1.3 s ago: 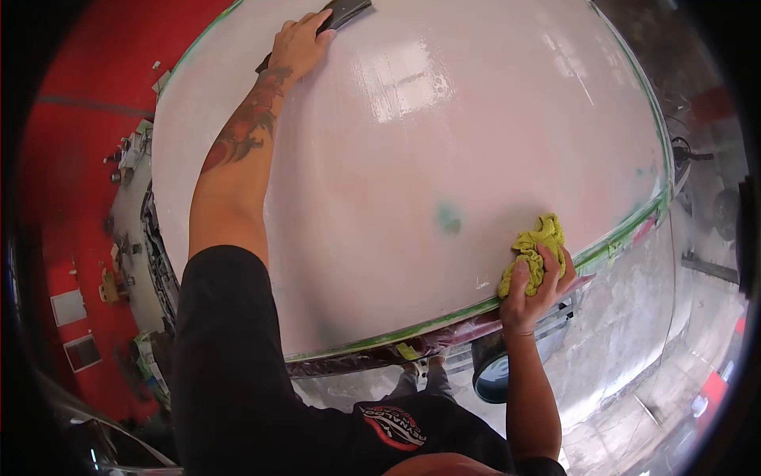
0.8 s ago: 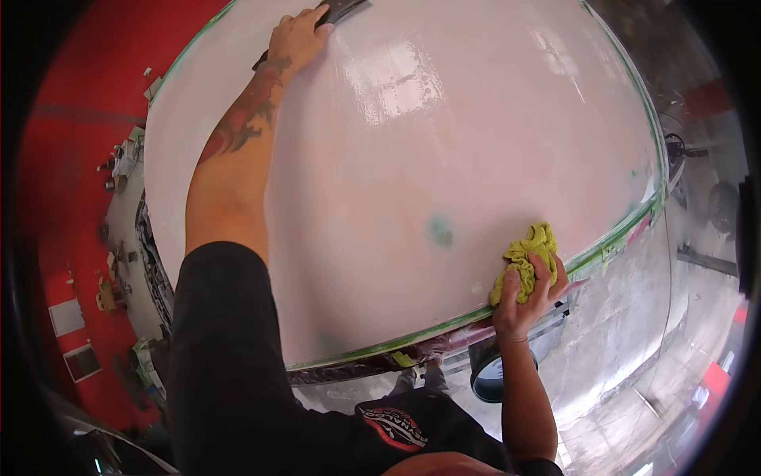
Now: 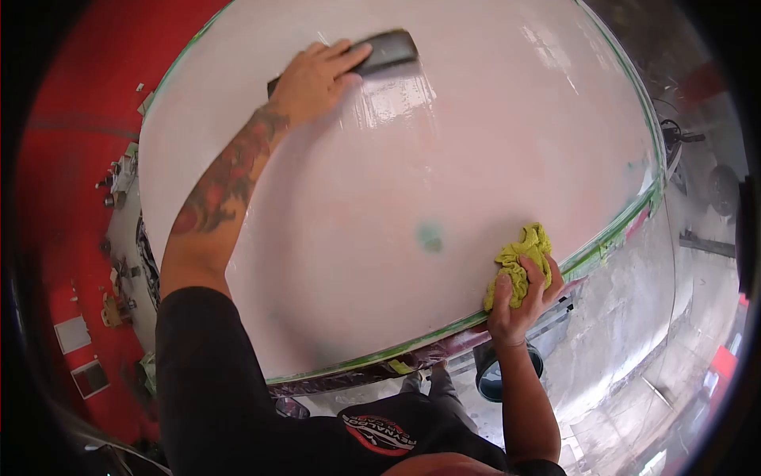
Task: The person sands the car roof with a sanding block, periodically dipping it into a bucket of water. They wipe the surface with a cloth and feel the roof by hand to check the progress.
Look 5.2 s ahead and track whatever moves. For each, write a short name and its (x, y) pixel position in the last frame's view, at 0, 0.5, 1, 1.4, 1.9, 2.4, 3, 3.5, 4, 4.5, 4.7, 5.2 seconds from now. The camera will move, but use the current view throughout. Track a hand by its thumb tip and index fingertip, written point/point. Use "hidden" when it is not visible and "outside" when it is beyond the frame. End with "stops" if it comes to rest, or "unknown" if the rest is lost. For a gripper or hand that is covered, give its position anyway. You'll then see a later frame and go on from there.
black sanding block: (347, 63) (299, 111) (278, 131) (261, 193) (231, 205) (231, 225) (273, 303) (299, 236) (387, 244) (441, 221) (468, 255) (492, 211)
yellow-green cloth: (520, 264) (518, 263) (518, 264) (517, 266) (514, 266) (512, 267) (514, 270) (518, 270) (532, 171) (563, 108) (588, 122) (618, 135)
left hand: (351, 78)/(364, 49) (299, 127)/(306, 93) (280, 144)/(285, 112) (264, 194)/(263, 161) (234, 209)/(228, 180) (239, 240)/(230, 211) (282, 307)/(271, 281) (314, 245)/(310, 214) (395, 254)/(402, 220) (444, 238)/(452, 200) (470, 267)/(487, 236) (488, 236)/(505, 202)
right hand: (507, 275)/(525, 257) (505, 275)/(524, 257) (505, 275)/(523, 255) (505, 275)/(523, 257) (509, 275)/(526, 254) (507, 271)/(525, 251) (505, 270)/(525, 252) (501, 272)/(522, 256) (515, 176)/(529, 157) (573, 90)/(566, 88) (601, 96)/(591, 92) (639, 118)/(634, 109)

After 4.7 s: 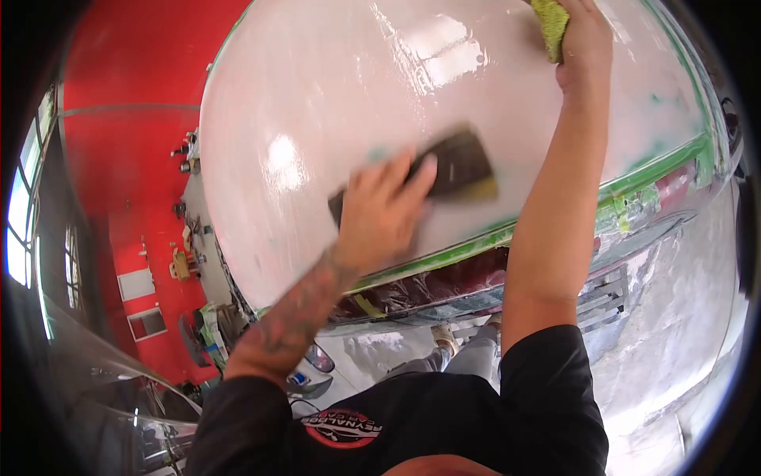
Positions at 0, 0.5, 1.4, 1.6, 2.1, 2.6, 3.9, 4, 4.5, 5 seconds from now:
black sanding block: (414, 178) (440, 132) (392, 212) (335, 23) outside outside (286, 95) (284, 152) (254, 93) (232, 131)
yellow-green cloth: (552, 24) (602, 36) (544, 14) (544, 14) (542, 15) (543, 14) (542, 16) (541, 16) (545, 11) (294, 122)
left hand: (423, 195)/(433, 157) (443, 162)/(454, 121) (388, 216)/(401, 184) (341, 49)/(338, 21) (362, 22)/outside outside (286, 107)/(282, 81) (286, 157)/(282, 130) (260, 97)/(252, 79) (240, 142)/(232, 123)
right hand: outside (618, 6)/(612, 0) outside outside outside (536, 1)/outside (532, 1)/outside (533, 2)/outside outside (289, 136)/(294, 115)

